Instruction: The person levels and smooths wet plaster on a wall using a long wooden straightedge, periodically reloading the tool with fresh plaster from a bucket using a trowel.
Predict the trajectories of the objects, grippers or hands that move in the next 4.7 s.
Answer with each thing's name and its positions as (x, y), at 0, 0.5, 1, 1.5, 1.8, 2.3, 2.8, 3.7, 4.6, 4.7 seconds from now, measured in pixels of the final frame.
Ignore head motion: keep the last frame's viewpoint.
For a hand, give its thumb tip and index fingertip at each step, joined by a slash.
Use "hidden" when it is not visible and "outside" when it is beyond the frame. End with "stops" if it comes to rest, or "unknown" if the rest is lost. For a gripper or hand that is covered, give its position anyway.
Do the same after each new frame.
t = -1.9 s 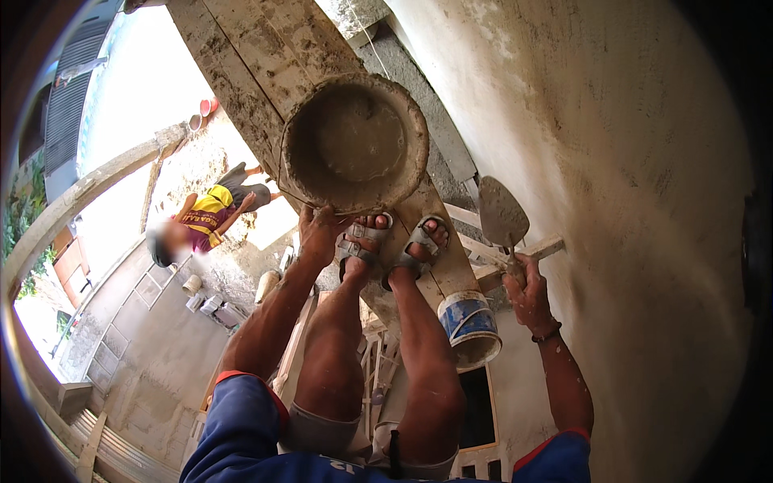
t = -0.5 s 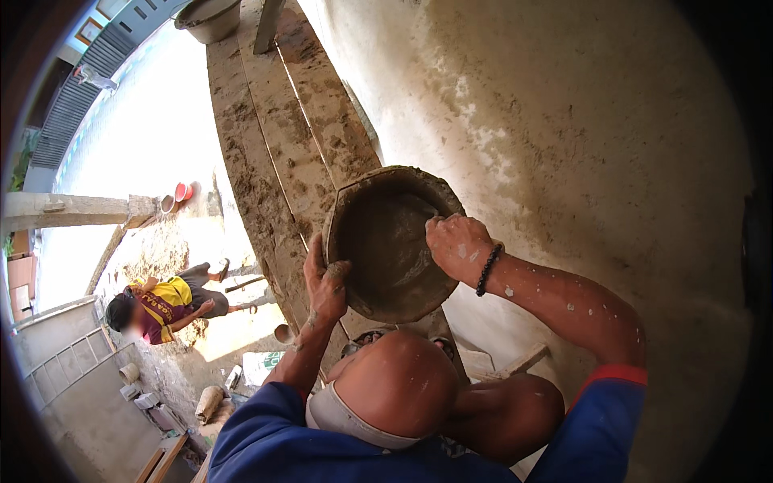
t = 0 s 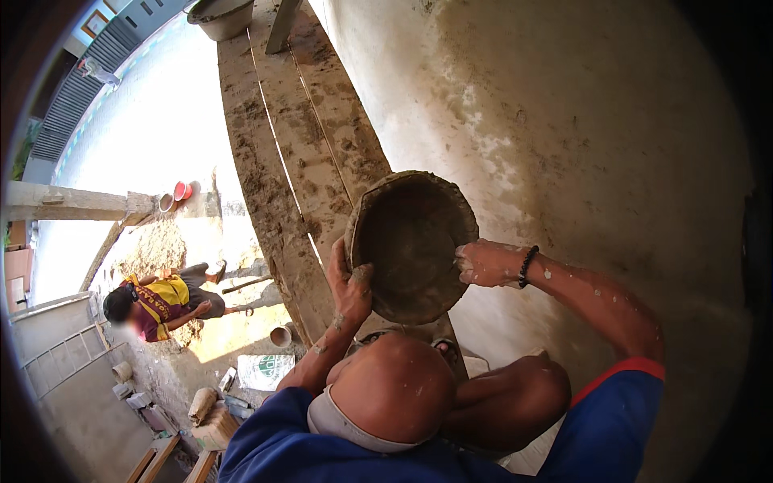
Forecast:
metal trowel with wooden handle: (454, 262) (413, 270) (430, 211) (412, 237) (415, 257) (441, 222) (455, 255) (455, 204) (410, 261) (422, 266)
left hand: (369, 269)/(355, 237) (363, 269)/(348, 236) (357, 260)/(334, 226) (365, 251)/(360, 213) (353, 255)/(349, 219) (366, 258)/(350, 225) (362, 258)/(341, 231) (363, 248)/(354, 215) (365, 253)/(361, 221) (367, 255)/(367, 224)
right hand: (468, 275)/(473, 269) (436, 299)/(444, 295) (441, 237)/(443, 230) (436, 262)/(440, 258) (445, 278)/(435, 258) (450, 243)/(451, 233) (472, 276)/(469, 272) (473, 239)/(473, 230) (450, 287)/(443, 272) (460, 288)/(448, 270)

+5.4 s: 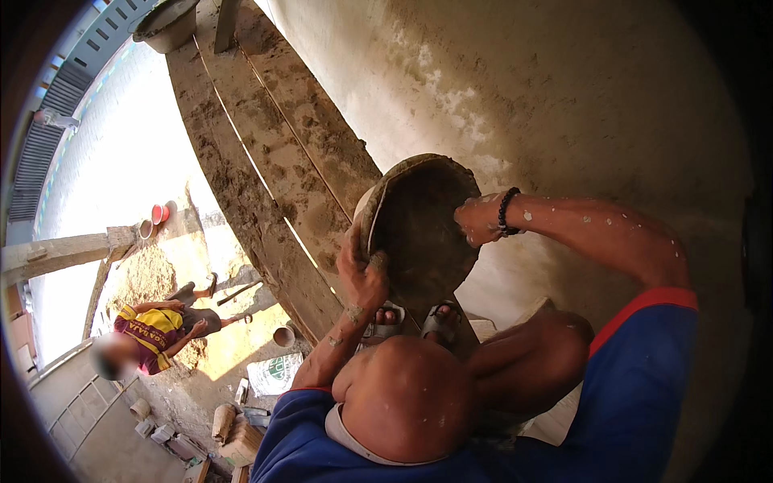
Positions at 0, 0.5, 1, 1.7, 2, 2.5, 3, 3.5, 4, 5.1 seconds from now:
plaster-caked bucket with wire handle: (418, 231) (417, 231) (417, 231) (400, 214) (395, 212) (396, 206) (395, 212) (402, 205) (396, 204) (392, 208)
metal trowel with wooden handle: (460, 223) (453, 265) (443, 276) (437, 255) (429, 195) (426, 202) (390, 174) (401, 210) (421, 175) (423, 175)
left hand: (379, 251)/(365, 218) (370, 254)/(358, 222) (367, 253)/(356, 220) (347, 226)/(344, 194) (359, 259)/(326, 232) (352, 242)/(333, 206) (338, 219)/(323, 176) (347, 200)/(348, 157) (347, 188)/(328, 174) (342, 201)/(331, 187)
right hand: (480, 235)/(478, 231) (458, 286)/(460, 280) (442, 295)/(444, 290) (451, 277)/(451, 272) (461, 233)/(446, 214) (470, 219)/(464, 213) (422, 191)/(422, 188) (433, 224)/(435, 223) (444, 198)/(443, 185) (453, 206)/(451, 194)

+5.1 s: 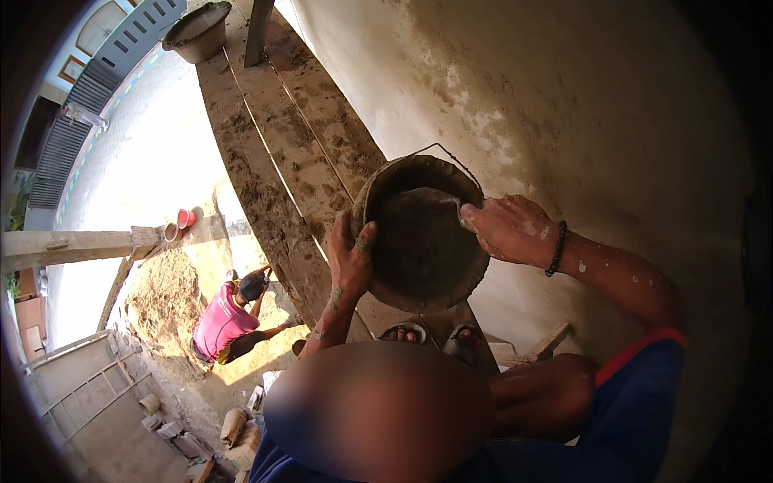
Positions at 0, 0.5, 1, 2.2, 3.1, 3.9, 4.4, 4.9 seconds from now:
metal trowel with wooden handle: (453, 202) (455, 214) (455, 259) (436, 189) (445, 243) (438, 194) (448, 246) (435, 196)
left hand: (373, 224)/(363, 209) (380, 231)/(364, 218) (384, 241)/(367, 229) (381, 233)/(365, 224) (369, 239)/(357, 227) (371, 232)/(358, 220) stops
right hand: (481, 234)/(479, 222) (473, 232)/(468, 227) (469, 275)/(472, 271) (452, 208)/(455, 202) (467, 264)/(467, 258) (473, 230)/(476, 226) (473, 266)/(472, 261) (459, 223)/(461, 219)

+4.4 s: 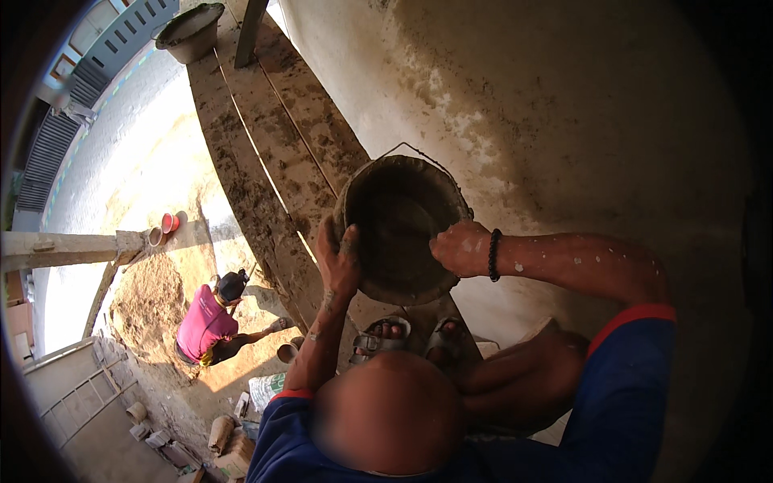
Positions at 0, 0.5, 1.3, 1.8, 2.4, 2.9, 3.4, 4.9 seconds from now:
plaster-caked bucket with wire handle: (403, 229) (406, 229) (411, 229) (408, 229) (400, 230) (404, 231) (393, 217) (405, 231)
metal trowel with wooden handle: (428, 238) (414, 189) (417, 192) (421, 253) (493, 260) (455, 220) (490, 244) (507, 218)
left hand: (352, 227)/(339, 218) (356, 224)/(341, 213) (366, 223)/(349, 212) (364, 231)/(350, 221) (344, 230)/(330, 221) (345, 242)/(337, 233) (329, 225)/(326, 216) (382, 290)/(355, 255)
right hand: (453, 257)/(451, 251) (438, 214)/(440, 211) (440, 211)/(443, 208) (440, 264)/(449, 266) (514, 294)/(519, 298) (471, 267)/(476, 251) (492, 276)/(491, 278) (517, 233)/(511, 243)

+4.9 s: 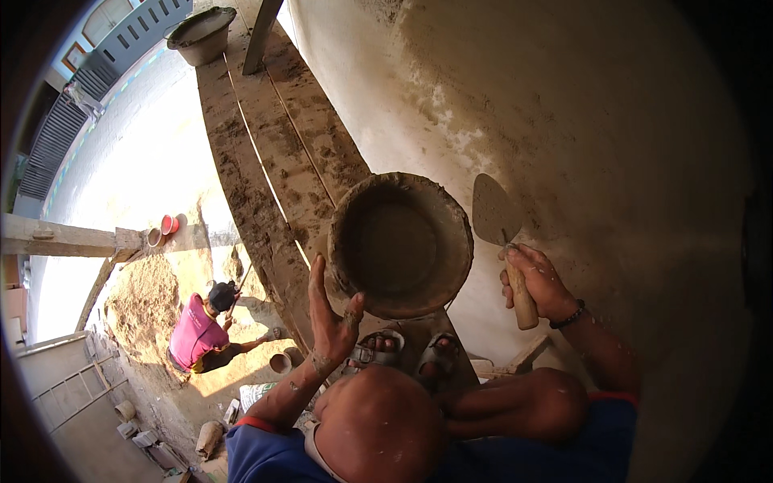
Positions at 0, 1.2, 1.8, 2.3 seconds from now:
metal trowel with wooden handle: (501, 234) (393, 211) (435, 171) (440, 239)
left hand: (375, 303)/(349, 268) (377, 284)/(348, 246) (380, 277)/(356, 238) (369, 263)/(351, 237)
right hand: (511, 248)/(505, 258) (418, 236)/(420, 245) (477, 195)/(474, 190) (470, 278)/(479, 267)

